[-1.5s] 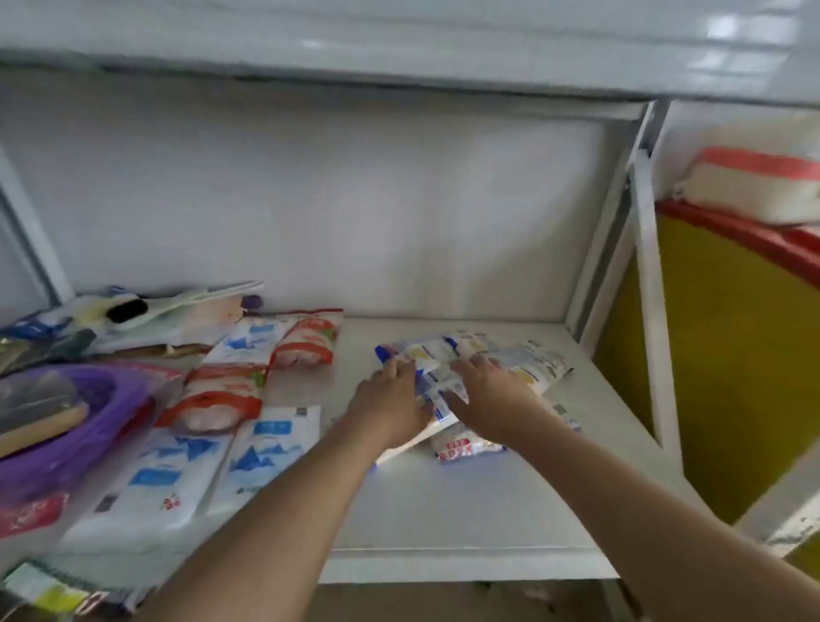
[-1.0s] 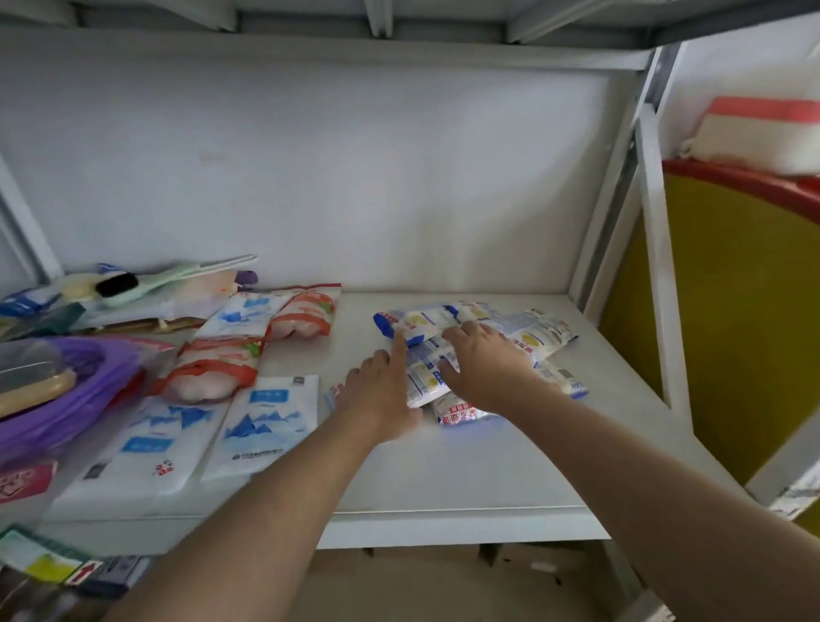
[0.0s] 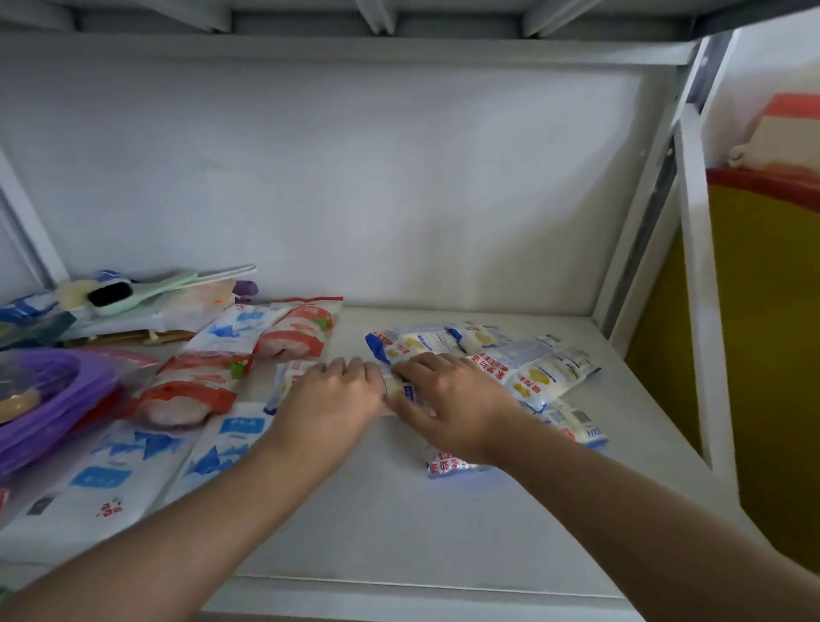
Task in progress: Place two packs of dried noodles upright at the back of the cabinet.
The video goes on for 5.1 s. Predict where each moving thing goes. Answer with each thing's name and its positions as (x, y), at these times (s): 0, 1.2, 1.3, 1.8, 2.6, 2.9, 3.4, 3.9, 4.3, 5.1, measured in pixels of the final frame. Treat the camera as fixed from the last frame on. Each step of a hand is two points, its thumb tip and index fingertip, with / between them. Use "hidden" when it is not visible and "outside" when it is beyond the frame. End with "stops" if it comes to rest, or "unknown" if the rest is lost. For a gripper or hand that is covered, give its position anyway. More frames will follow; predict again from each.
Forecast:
blue and white dried noodle pack: (365, 385) (380, 291) (378, 280) (369, 241) (374, 268) (371, 260) (364, 253) stops
blue and white dried noodle pack: (423, 345) (423, 345) (423, 345) (423, 345) (423, 345) (423, 345) (423, 345) (423, 345) (417, 356) (382, 283)
left hand: (321, 421)/(342, 393) (356, 273)/(356, 262) (377, 286)/(372, 281) (365, 280)/(356, 262) (354, 297)/(355, 282) (351, 290)/(351, 279) (345, 287)/(338, 277) (376, 307)/(372, 316) (418, 339)/(411, 346) (366, 265)/(358, 250)
right hand: (393, 394)/(399, 383) (382, 308)/(370, 300) (379, 298)/(369, 290) (368, 262)/(370, 257) (372, 281)/(376, 275) (367, 276)/(376, 270) (360, 270)/(369, 268) (388, 285)/(399, 277) (425, 322)/(423, 309) (433, 296)/(447, 270)

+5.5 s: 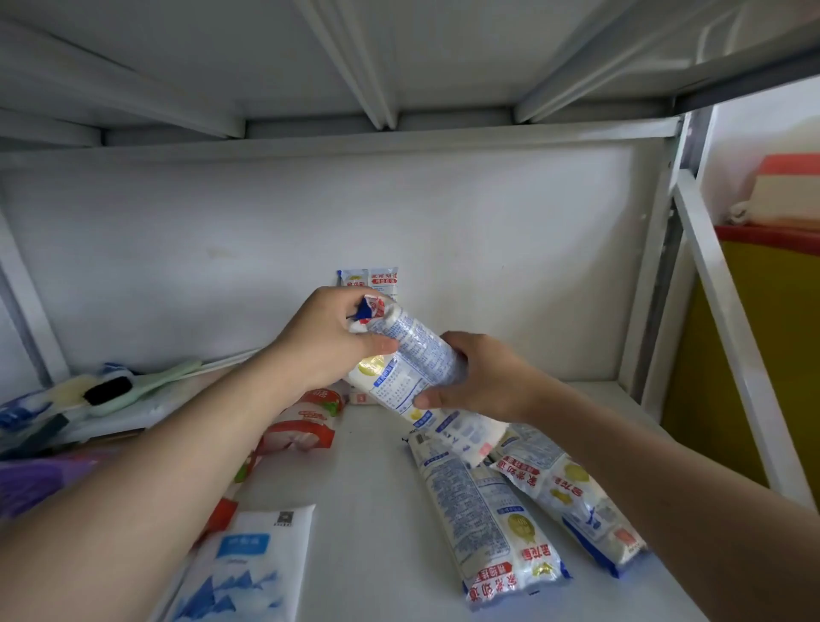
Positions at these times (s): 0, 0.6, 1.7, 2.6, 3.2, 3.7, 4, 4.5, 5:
blue and white dried noodle pack: (416, 378) (437, 366) (437, 335) (421, 335) stops
left hand: (393, 348)/(398, 317) (457, 454)/(430, 407) (434, 397)/(419, 385) (415, 386)/(414, 373) (410, 383)/(404, 377) (412, 389)/(406, 395) (404, 415)/(401, 425) (489, 476)/(463, 479) (479, 469)/(432, 448)
right hand: (414, 401)/(429, 365) (422, 372)/(434, 358) (448, 361)/(447, 355) (432, 356)/(433, 349) (433, 360)/(433, 352) (434, 355)/(448, 350) (443, 379)/(449, 374) (457, 414)/(459, 405) (459, 419)/(461, 405)

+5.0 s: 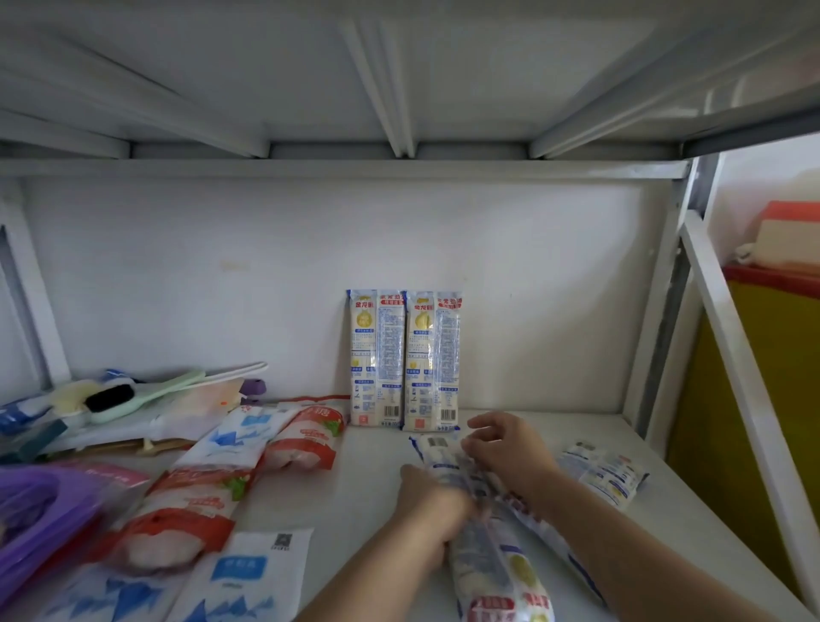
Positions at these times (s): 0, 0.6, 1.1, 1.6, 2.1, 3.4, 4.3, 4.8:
blue and white dried noodle pack: (480, 532) (404, 471) (381, 410) (457, 379) (469, 376) (489, 367) (499, 366) (499, 366)
blue and white dried noodle pack: (589, 477) (589, 477) (589, 477) (589, 477) (589, 477) (589, 477) (589, 477) (574, 505)
left hand: (485, 499)/(436, 474) (423, 465)/(412, 419) (424, 424)/(438, 380) (451, 414)/(418, 404) (460, 433)/(452, 423) (482, 425)/(477, 388) (496, 431)/(488, 433) (587, 498)/(548, 493)
right hand: (464, 446)/(467, 431) (432, 421)/(433, 362) (431, 449)/(438, 422) (449, 403)/(450, 399) (469, 393)/(469, 380) (492, 380)/(489, 372) (520, 390)/(528, 388) (562, 438)/(557, 430)

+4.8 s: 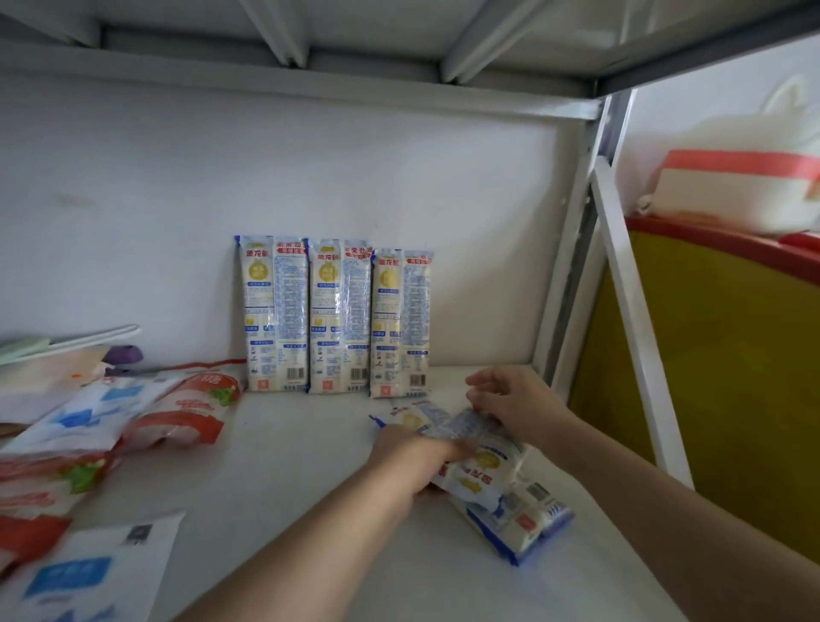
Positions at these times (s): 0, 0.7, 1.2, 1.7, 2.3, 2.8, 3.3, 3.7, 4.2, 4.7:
blue and white dried noodle pack: (477, 455) (476, 387) (505, 330) (497, 315) (472, 329) (462, 327) stops
blue and white dried noodle pack: (502, 507) (502, 507) (502, 507) (502, 507) (502, 507) (502, 507) (502, 507) (502, 507) (476, 483) (461, 489)
left hand: (488, 448)/(452, 446) (428, 338)/(443, 343) (509, 393)/(490, 378) (494, 368)/(473, 361) (474, 413)/(459, 350) (471, 409)/(452, 352) (464, 401)/(450, 359) (430, 395)/(423, 380) (414, 448)/(407, 438) (422, 453)/(405, 427)
right hand: (469, 390)/(466, 382) (464, 414)/(463, 386) (488, 332)/(478, 319) (489, 344)/(478, 333) (464, 344)/(467, 325) (455, 341)/(454, 327) (454, 335)/(465, 336) (470, 344)/(497, 335) (441, 446)/(492, 446) (433, 442)/(458, 447)

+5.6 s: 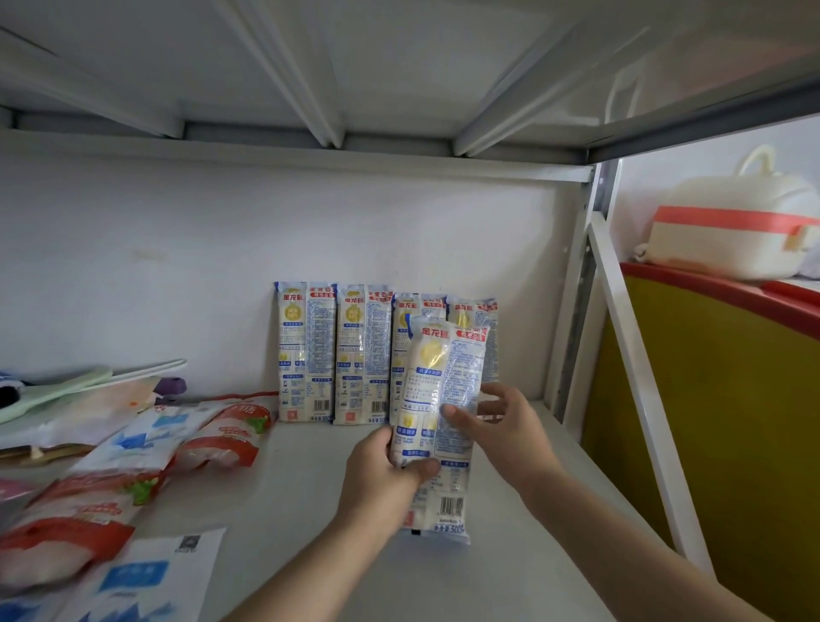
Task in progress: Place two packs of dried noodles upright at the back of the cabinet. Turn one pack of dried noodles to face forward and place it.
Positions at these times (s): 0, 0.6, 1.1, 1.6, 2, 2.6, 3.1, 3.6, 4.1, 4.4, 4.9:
blue and white dried noodle pack: (437, 426) (478, 410) (533, 379) (533, 375) (528, 375) stops
left hand: (439, 463)/(427, 437) (487, 448)/(470, 425) (519, 437)/(507, 383) (522, 432)/(523, 375) (520, 419)/(519, 366) (520, 414)/(516, 368) (494, 431)/(490, 382) (407, 445)/(410, 402) (290, 423)/(288, 389) (292, 400)/(282, 378) (310, 379)/(302, 369)
right hand: (442, 403)/(471, 386) (479, 422)/(473, 415) (531, 384)/(534, 377) (533, 374)/(533, 369) (527, 373)/(526, 371) (523, 367)/(526, 367) (523, 362)/(532, 350) (432, 405)/(443, 394) (302, 397)/(327, 379) (291, 383)/(316, 364) (302, 378)/(314, 364)

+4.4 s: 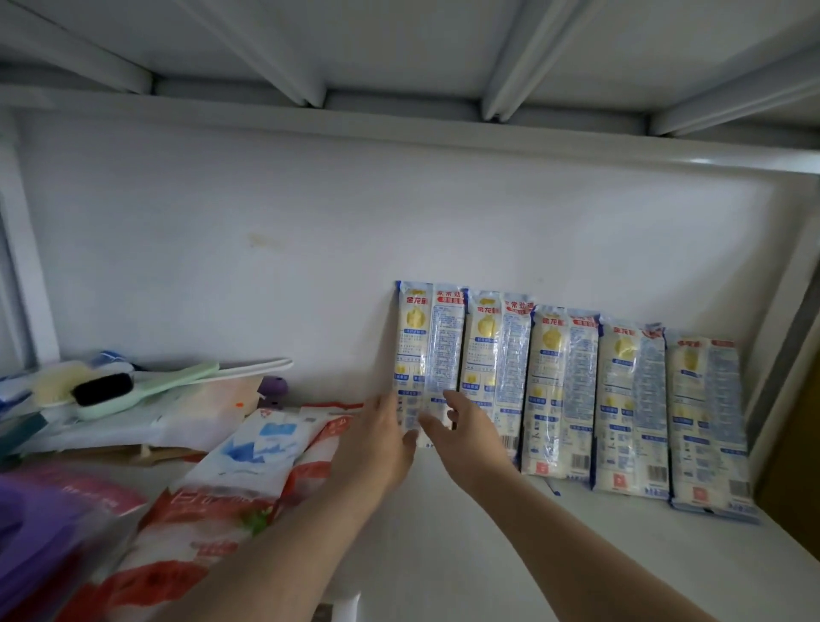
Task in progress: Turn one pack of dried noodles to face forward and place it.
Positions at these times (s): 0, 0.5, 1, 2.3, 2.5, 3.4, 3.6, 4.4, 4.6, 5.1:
blue and white dried noodle pack: (428, 362) (429, 360) (424, 362) (467, 410) (482, 414) (475, 429) (478, 432) (473, 441) stops
left hand: (416, 423)/(403, 394) (429, 397)/(419, 383) (424, 401)/(412, 386) (485, 475)/(467, 412) (460, 457)/(465, 411) (473, 450)/(446, 430) (477, 450)/(451, 430) (450, 326)/(445, 349) (457, 330)/(452, 350) (474, 479)/(456, 433)
right hand: (423, 406)/(443, 383) (428, 398)/(436, 381) (428, 398)/(439, 374) (455, 384)/(463, 392) (488, 380)/(485, 384) (464, 367)/(482, 361) (496, 333)/(492, 333) (521, 312)/(486, 340) (520, 317)/(487, 344) (478, 482)/(481, 456)

